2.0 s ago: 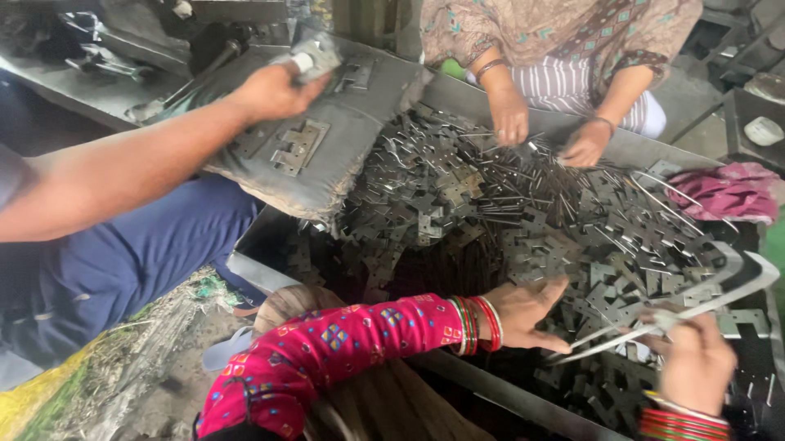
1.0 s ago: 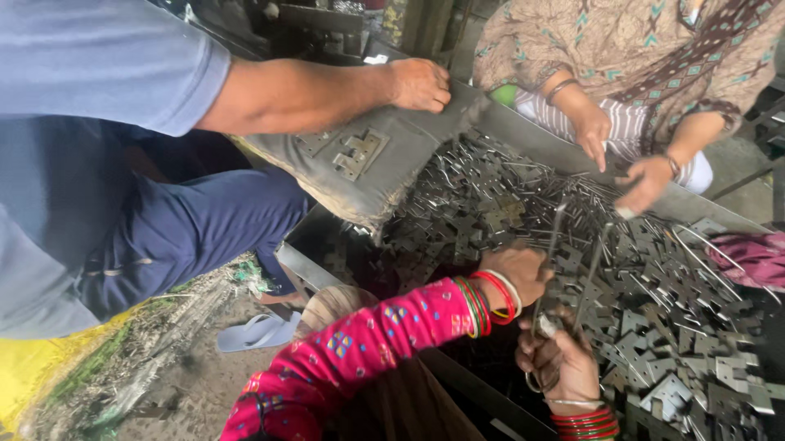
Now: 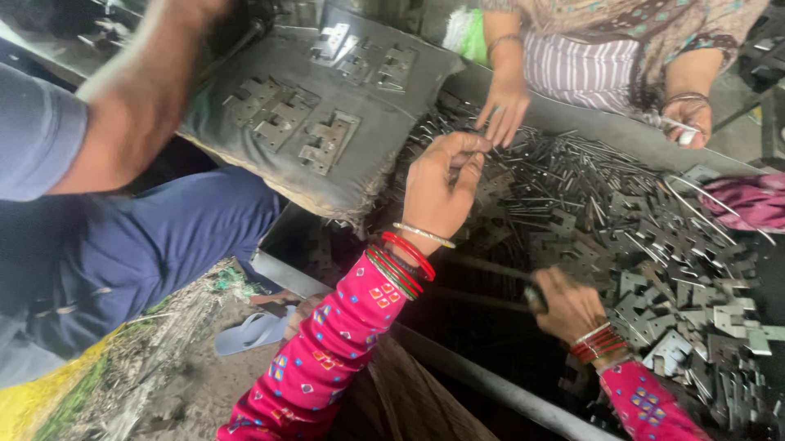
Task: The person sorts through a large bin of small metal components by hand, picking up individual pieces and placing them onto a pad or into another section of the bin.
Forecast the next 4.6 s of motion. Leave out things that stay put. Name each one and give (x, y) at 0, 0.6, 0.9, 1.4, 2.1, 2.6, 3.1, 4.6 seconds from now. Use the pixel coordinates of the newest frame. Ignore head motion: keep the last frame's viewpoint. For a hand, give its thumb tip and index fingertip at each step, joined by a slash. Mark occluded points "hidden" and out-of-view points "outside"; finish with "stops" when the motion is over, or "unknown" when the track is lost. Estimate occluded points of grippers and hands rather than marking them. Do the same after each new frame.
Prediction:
long metal tongs: (497, 284) (555, 314) (581, 325) (546, 304) (541, 369) (490, 313) (481, 333) (548, 325)
left hand: (476, 160)/(484, 145) (503, 212)/(507, 204) (507, 216)/(507, 206) (513, 229)/(511, 220) (502, 246)/(499, 233) (473, 241)/(471, 244) (482, 250)/(480, 250) (484, 247)/(485, 242)
right hand: (534, 293)/(538, 275) (597, 318)/(575, 289) (629, 337)/(622, 305) (588, 326)/(593, 297) (600, 410)/(590, 378) (524, 349)/(528, 334) (524, 356)/(523, 355) (599, 326)/(587, 312)

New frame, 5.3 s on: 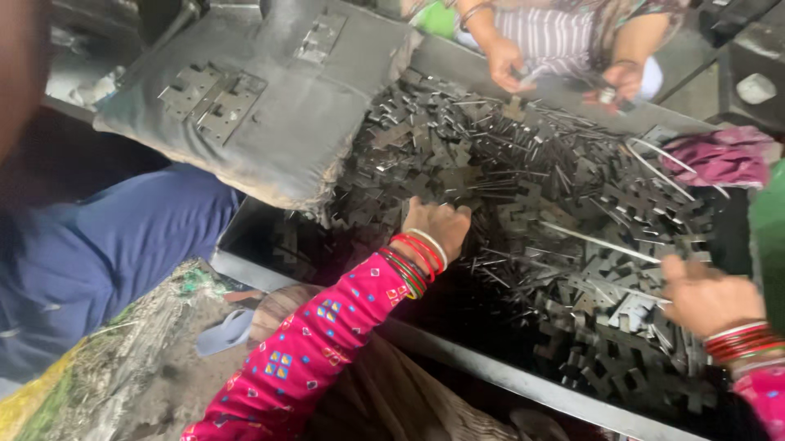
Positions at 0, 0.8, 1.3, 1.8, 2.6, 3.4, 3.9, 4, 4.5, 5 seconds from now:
long metal tongs: (613, 260) (500, 288) (527, 289) (511, 295) (483, 186) (458, 255) (441, 256) (438, 256) (422, 257) (510, 304)
left hand: (454, 230)/(455, 221) (460, 234)/(462, 223) (458, 231)/(461, 220) (455, 230)/(455, 225) (396, 141)/(400, 112) (330, 109)/(334, 93) (330, 110)/(335, 89) (338, 108)/(344, 91) (347, 117)/(354, 102) (381, 127)/(388, 117)
right hand: (666, 299)/(675, 272) (518, 332)/(529, 321) (588, 334)/(590, 299) (566, 308)/(548, 285) (414, 159)/(440, 144) (496, 274)/(489, 246) (387, 192)/(388, 190) (361, 203)/(381, 176) (471, 285)/(463, 251) (566, 339)/(547, 298)

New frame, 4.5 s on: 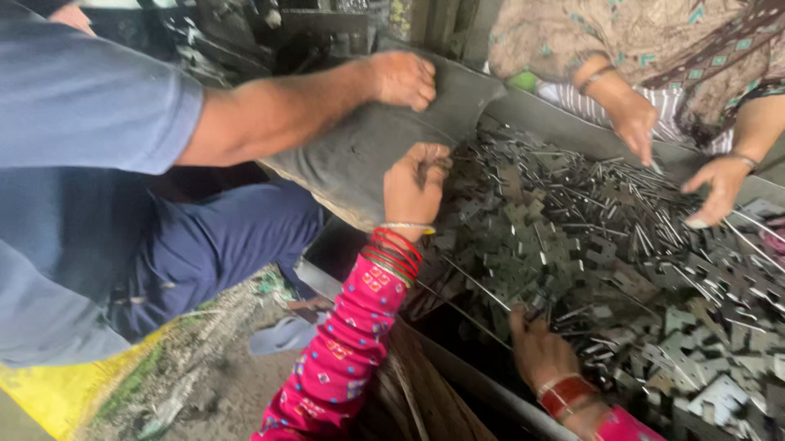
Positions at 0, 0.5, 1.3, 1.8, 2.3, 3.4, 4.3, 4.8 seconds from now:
long metal tongs: (478, 304) (570, 372) (580, 345) (609, 316) (730, 398) (779, 401) (703, 353) (665, 296)
left hand: (435, 165)/(444, 152) (467, 178)/(474, 169) (525, 232)/(526, 226) (603, 325)/(613, 343) (682, 392)/(717, 369) (706, 356)/(772, 359) (643, 318)/(693, 321) (606, 307)/(647, 277)
right hand: (528, 342)/(522, 305) (633, 425)/(613, 373) (634, 421)/(634, 378) (605, 379)/(574, 384) (646, 421)/outside (661, 435)/outside outside outside

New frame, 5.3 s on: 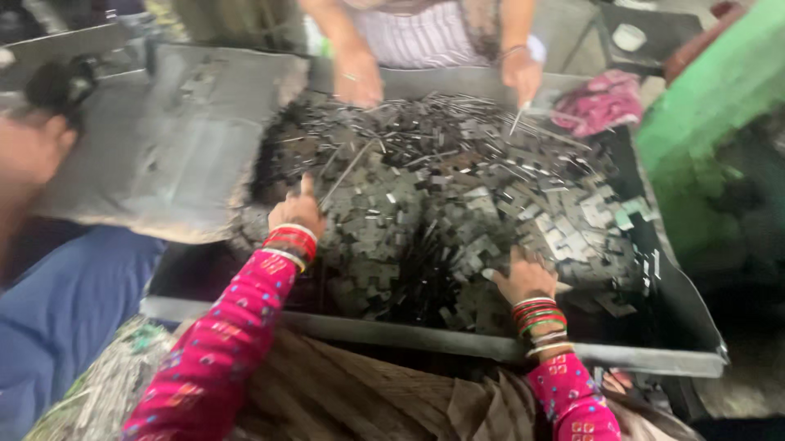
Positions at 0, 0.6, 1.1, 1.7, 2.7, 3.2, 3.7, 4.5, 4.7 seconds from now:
long metal tongs: (334, 178) (297, 224) stops
rusty metal hinge: hidden hidden (521, 255) hidden (497, 262) (441, 272) (206, 124) (164, 155) (164, 155)
steel hinge: hidden hidden hidden hidden hidden hidden hidden (577, 265) (503, 259)
left hand: (322, 216)/(302, 174) (366, 235)/(366, 240) (366, 248)/(353, 246) (353, 229)/(349, 217) (394, 261)/(394, 256) (441, 265)/(426, 251) (204, 145)/(203, 140) (380, 241)/(379, 221) (368, 234)/(370, 239)
right hand: (492, 274)/(517, 249) (511, 265)/(544, 250) (526, 235)/(516, 236) (447, 277)/(447, 265) (476, 258)/(473, 252) (449, 251)/(430, 258) (492, 247)/(507, 229) (606, 251)/(560, 229) (503, 252)/(491, 238)

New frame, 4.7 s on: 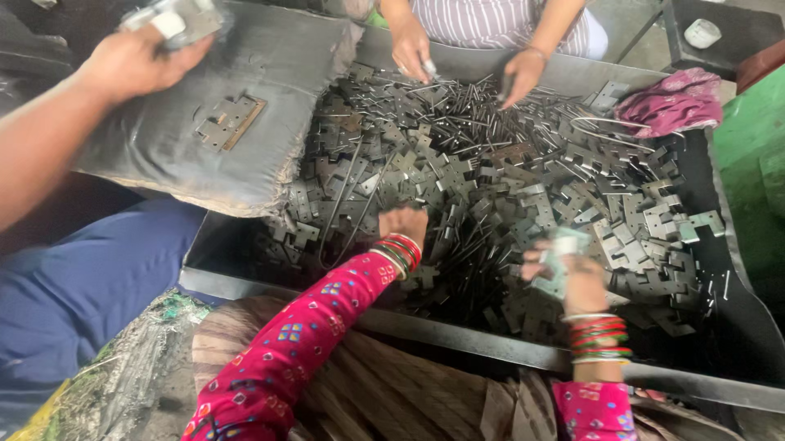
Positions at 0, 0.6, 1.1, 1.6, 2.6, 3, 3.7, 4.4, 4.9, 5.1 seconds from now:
steel hinge: (558, 263) (605, 252) (488, 262) (196, 97) (213, 124) stops
steel hinge: hidden hidden hidden hidden (561, 258) (504, 275) (495, 261) (232, 91) (177, 122) (177, 122)
left hand: (416, 222)/(416, 228) (424, 173)/(431, 166) (477, 276)/(469, 262) (179, 109)/(180, 103) (419, 232)/(419, 219) (403, 208)/(402, 209) (474, 238)/(465, 219) (220, 99)/(223, 97) (325, 114)/(330, 108) (442, 216)/(434, 215)
right hand: (563, 256)/(549, 240) (584, 247)/(578, 245) (512, 262)/(492, 256) (550, 264)/(579, 263) (534, 258)/(536, 251) (503, 278)/(511, 263) (513, 250)/(492, 248) (557, 273)/(568, 260) (549, 272)/(570, 262) (545, 276)/(565, 257)

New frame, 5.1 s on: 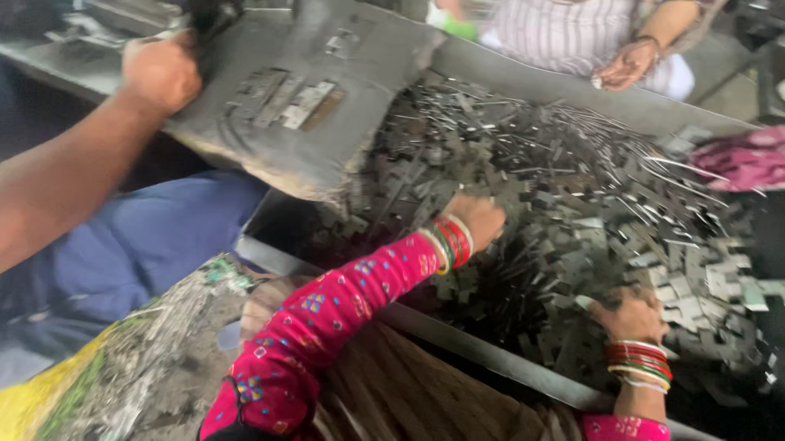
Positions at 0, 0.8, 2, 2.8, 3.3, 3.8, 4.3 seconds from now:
steel hinge: hidden (572, 301) (581, 297) (301, 59) (237, 91) stops
steel hinge: hidden hidden hidden hidden hidden (708, 323) (540, 310)
left hand: (499, 228)/(490, 226) (486, 260)/(481, 259) (549, 257)/(542, 251) (293, 65)/(292, 67) (417, 113)/(415, 105) (477, 243)/(475, 237) (463, 237)/(463, 238)
right hand: (590, 309)/(615, 294) (552, 310)/(559, 301) (604, 283)/(581, 278) (591, 323)/(607, 301) (587, 317)/(599, 295) (741, 330)/(717, 300) (549, 325)/(547, 311)

